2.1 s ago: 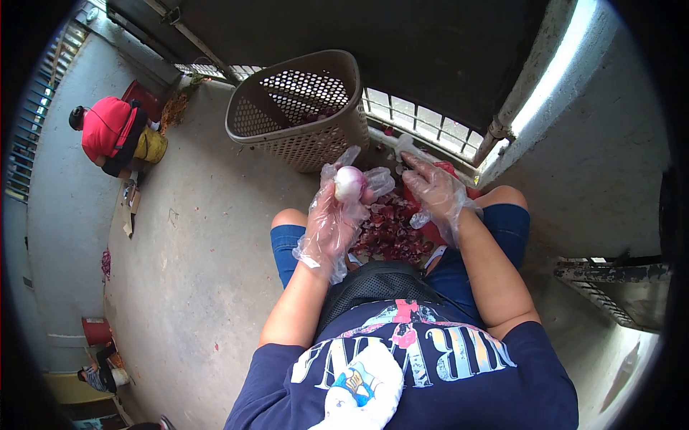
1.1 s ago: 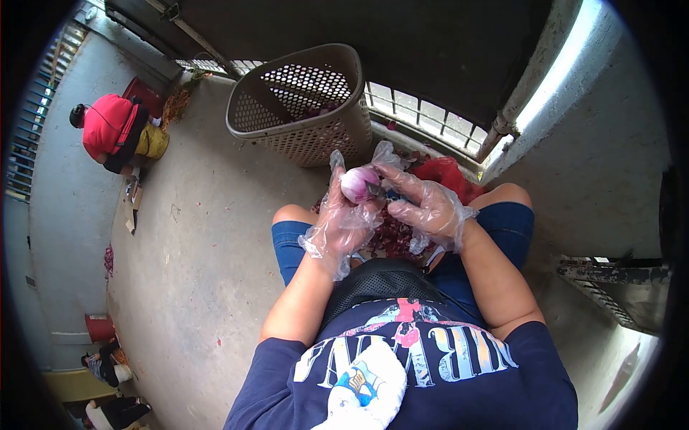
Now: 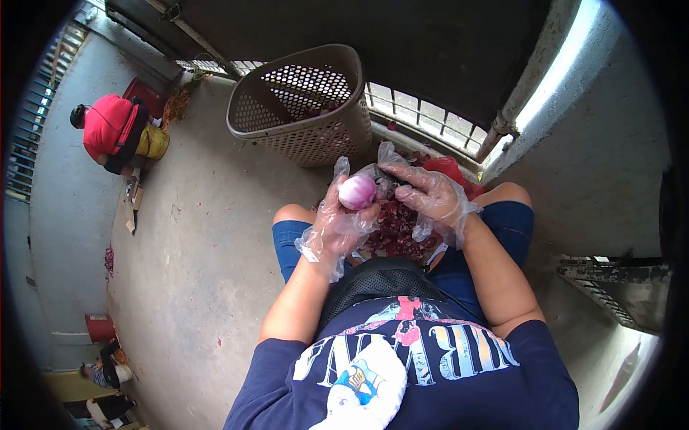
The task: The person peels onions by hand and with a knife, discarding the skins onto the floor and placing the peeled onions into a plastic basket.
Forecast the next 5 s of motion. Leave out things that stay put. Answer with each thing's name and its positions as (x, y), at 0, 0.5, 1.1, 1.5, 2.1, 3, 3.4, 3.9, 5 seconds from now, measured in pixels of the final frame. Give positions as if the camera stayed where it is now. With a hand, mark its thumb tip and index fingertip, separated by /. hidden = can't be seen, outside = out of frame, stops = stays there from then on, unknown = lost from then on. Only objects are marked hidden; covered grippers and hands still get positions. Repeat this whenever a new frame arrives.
blue-handled knife: (395, 181) (398, 169) (394, 188) (391, 188) (388, 184) (398, 173) (386, 196) (389, 181) (390, 188)
left hand: (337, 173)/(374, 184) (337, 177)/(363, 174) (342, 180)/(362, 168) (353, 191)/(369, 174) (350, 185)/(369, 172) (343, 183)/(367, 169) (350, 192)/(352, 164) (356, 187)/(360, 160) (347, 183)/(354, 162)
right hand: (398, 195)/(384, 168) (401, 182)/(393, 156) (394, 199)/(390, 155) (389, 203)/(380, 170) (389, 198)/(378, 166) (398, 185)/(388, 161) (389, 207)/(380, 166) (390, 195)/(379, 165) (390, 199)/(380, 164)

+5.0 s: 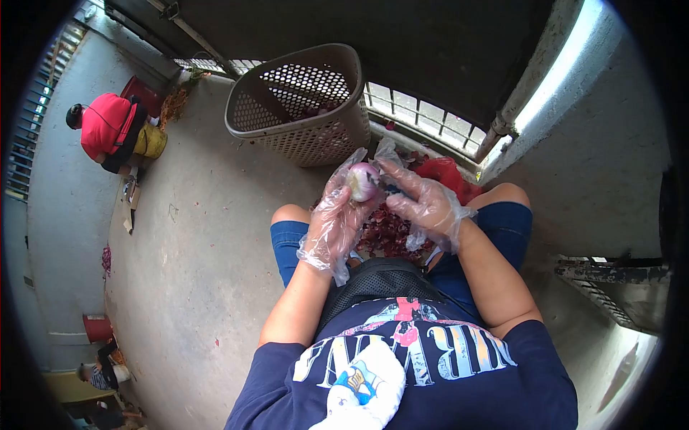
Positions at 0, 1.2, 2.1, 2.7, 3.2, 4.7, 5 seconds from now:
peeled red onion: (363, 182) (347, 186) (360, 191) (354, 189) (357, 184) (359, 181) (350, 182)
blue-handled knife: (391, 189) (392, 185) (389, 185) (388, 200) (388, 188) (384, 183) (405, 166)
left hand: (347, 184)/(354, 163) (329, 183)/(351, 172) (335, 182)/(366, 185) (329, 181)/(357, 177) (340, 187)/(360, 176) (351, 190)/(353, 167) (333, 187)/(351, 173)
right hand: (391, 200)/(381, 165) (389, 197)/(383, 163) (389, 196)/(379, 171) (388, 211)/(378, 166) (389, 200)/(378, 166) (384, 195)/(377, 166) (398, 175)/(397, 154)

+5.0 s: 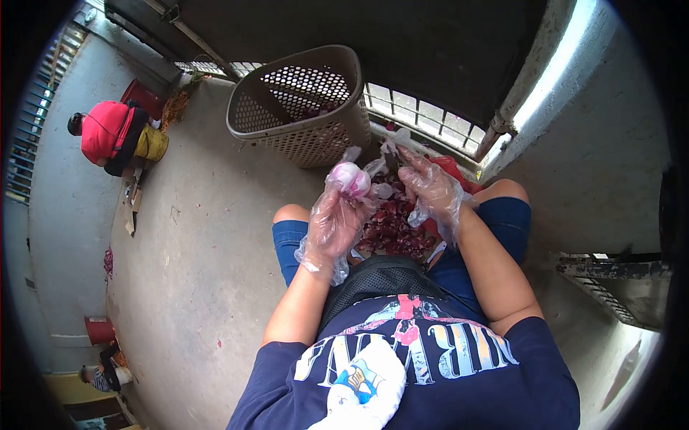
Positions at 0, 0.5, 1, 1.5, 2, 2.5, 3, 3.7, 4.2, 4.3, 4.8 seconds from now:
peeled red onion: (350, 181) (359, 186) (359, 189) (361, 192) (361, 188) (355, 184) (356, 191) (361, 198) (354, 186) stops
blue-handled knife: (404, 164) (383, 195) (388, 186) (384, 186) (383, 186) (379, 192) (394, 168) (386, 186) (397, 168) (396, 169) (376, 193)
left hand: (333, 186)/(351, 172) (336, 181)/(362, 171) (338, 179)/(364, 174) (341, 183)/(365, 178) (342, 180)/(362, 174) (341, 179)/(360, 173) (340, 180)/(364, 180) (346, 178)/(364, 179) (336, 186)/(358, 173) (335, 183)/(356, 171) (345, 183)/(357, 166)
right hand: (396, 173)/(396, 153) (385, 210)/(373, 169) (388, 200)/(376, 168) (387, 201)/(374, 174) (385, 204)/(377, 172) (382, 207)/(373, 174) (393, 182)/(386, 157) (386, 201)/(377, 177) (394, 179)/(389, 158) (392, 183)/(392, 150) (379, 207)/(372, 170)

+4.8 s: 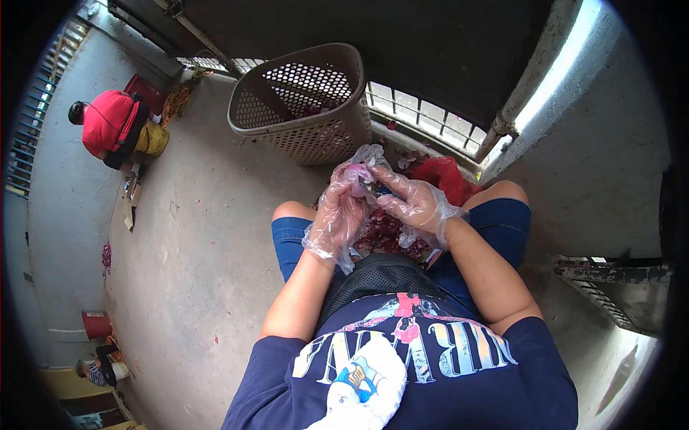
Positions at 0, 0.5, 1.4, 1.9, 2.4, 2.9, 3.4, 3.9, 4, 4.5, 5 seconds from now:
peeled red onion: (357, 180) (353, 178) (367, 191) (352, 188) (362, 188) (363, 200) (341, 188) hidden hidden hidden hidden
blue-handled knife: (378, 190) (390, 181) (392, 164) (411, 156) (383, 198) (388, 191) (426, 167) (417, 201) (416, 204) (425, 217) (429, 204)
left hand: (347, 180)/(359, 163) (343, 181)/(349, 159) (350, 186)/(370, 179) (338, 187)/(352, 168) (347, 176)/(364, 167) (351, 185)/(365, 173) (327, 166)/(348, 164) (274, 86)/(277, 83) (312, 95)/(312, 90) (437, 182)/(439, 176) (436, 196)/(447, 192)
right hand: (380, 204)/(373, 167) (388, 193)/(388, 154) (394, 178)/(389, 156) (405, 168)/(403, 147) (384, 211)/(375, 171) (389, 204)/(382, 174) (418, 176)/(418, 151) (410, 208)/(409, 178) (413, 215)/(410, 189) (427, 221)/(428, 211) (426, 205)/(431, 201)

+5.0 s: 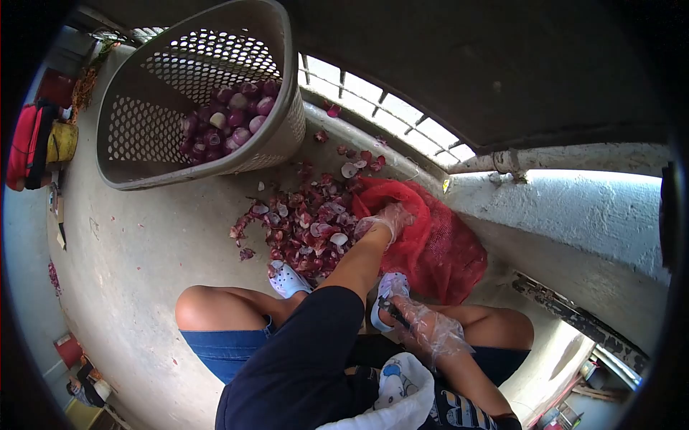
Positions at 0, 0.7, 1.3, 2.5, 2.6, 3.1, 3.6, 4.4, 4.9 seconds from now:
blue-handled knife: (395, 313) (397, 313) (407, 324) (387, 341) (384, 335) (391, 327) (387, 313) (357, 359) (392, 396)
unpeeled red onion: hidden hidden (338, 313) (372, 312) (369, 307) (381, 296) (373, 287) (338, 341) (365, 387)
brown plastic basket: (205, 102) (205, 102) (205, 102) (193, 132) stops
left hand: (393, 227)/(407, 218) (380, 240)/(385, 217) (319, 311)/(340, 268) (180, 219)/(179, 201) (164, 184)/(170, 171) (177, 167)/(176, 157) (186, 173)/(178, 161) (129, 175)/(164, 150) (240, 389)/(255, 329)
right hand: (392, 323)/(397, 299) (398, 326)/(399, 298) (377, 344)/(397, 289) (393, 328)/(368, 283) (391, 326)/(368, 277) (396, 309)/(386, 264) (384, 299)/(382, 256) (381, 378)/(330, 291) (383, 382)/(358, 363)

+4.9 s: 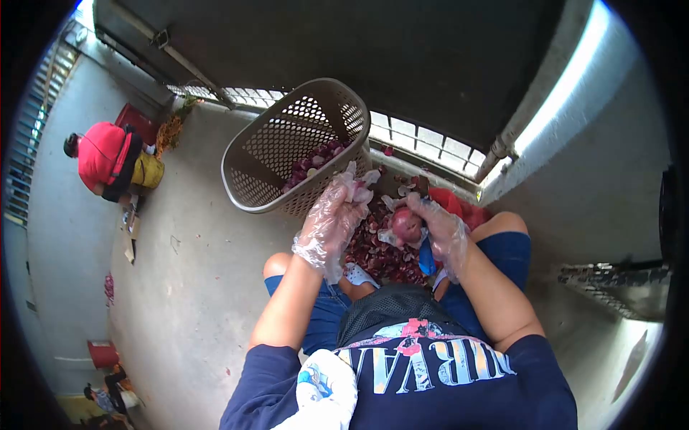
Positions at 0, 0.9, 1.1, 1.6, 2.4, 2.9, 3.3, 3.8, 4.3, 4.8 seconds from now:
blue-handled knife: (425, 239) (427, 211) (427, 211) (430, 212) (425, 210) (433, 244) (427, 248) (411, 250) (420, 216) (419, 219)
unpeeled red onion: (406, 225) hidden hidden hidden hidden (413, 224) (407, 223) (403, 230) (362, 224) (348, 213)
small purple onion: (360, 193) (407, 205) (407, 208) (402, 201) (396, 202) (284, 146) hidden hidden hidden hidden
left hand: (342, 183)/(352, 171) (398, 198)/(400, 188) (402, 201)/(405, 191) (405, 199)/(403, 188) (409, 209)/(399, 188) (267, 137)/(276, 140) (413, 248)/(402, 205) (395, 223)/(399, 214) (344, 218)/(373, 211) (328, 199)/(357, 195)
right hand: (411, 201)/(401, 210) (414, 220)/(424, 197) (417, 219)/(422, 195) (419, 216)/(421, 195) (415, 213)/(417, 199) (417, 201)/(409, 210) (418, 200)/(401, 215) (412, 204)/(391, 218) (415, 221)/(420, 207) (416, 233)/(414, 208)

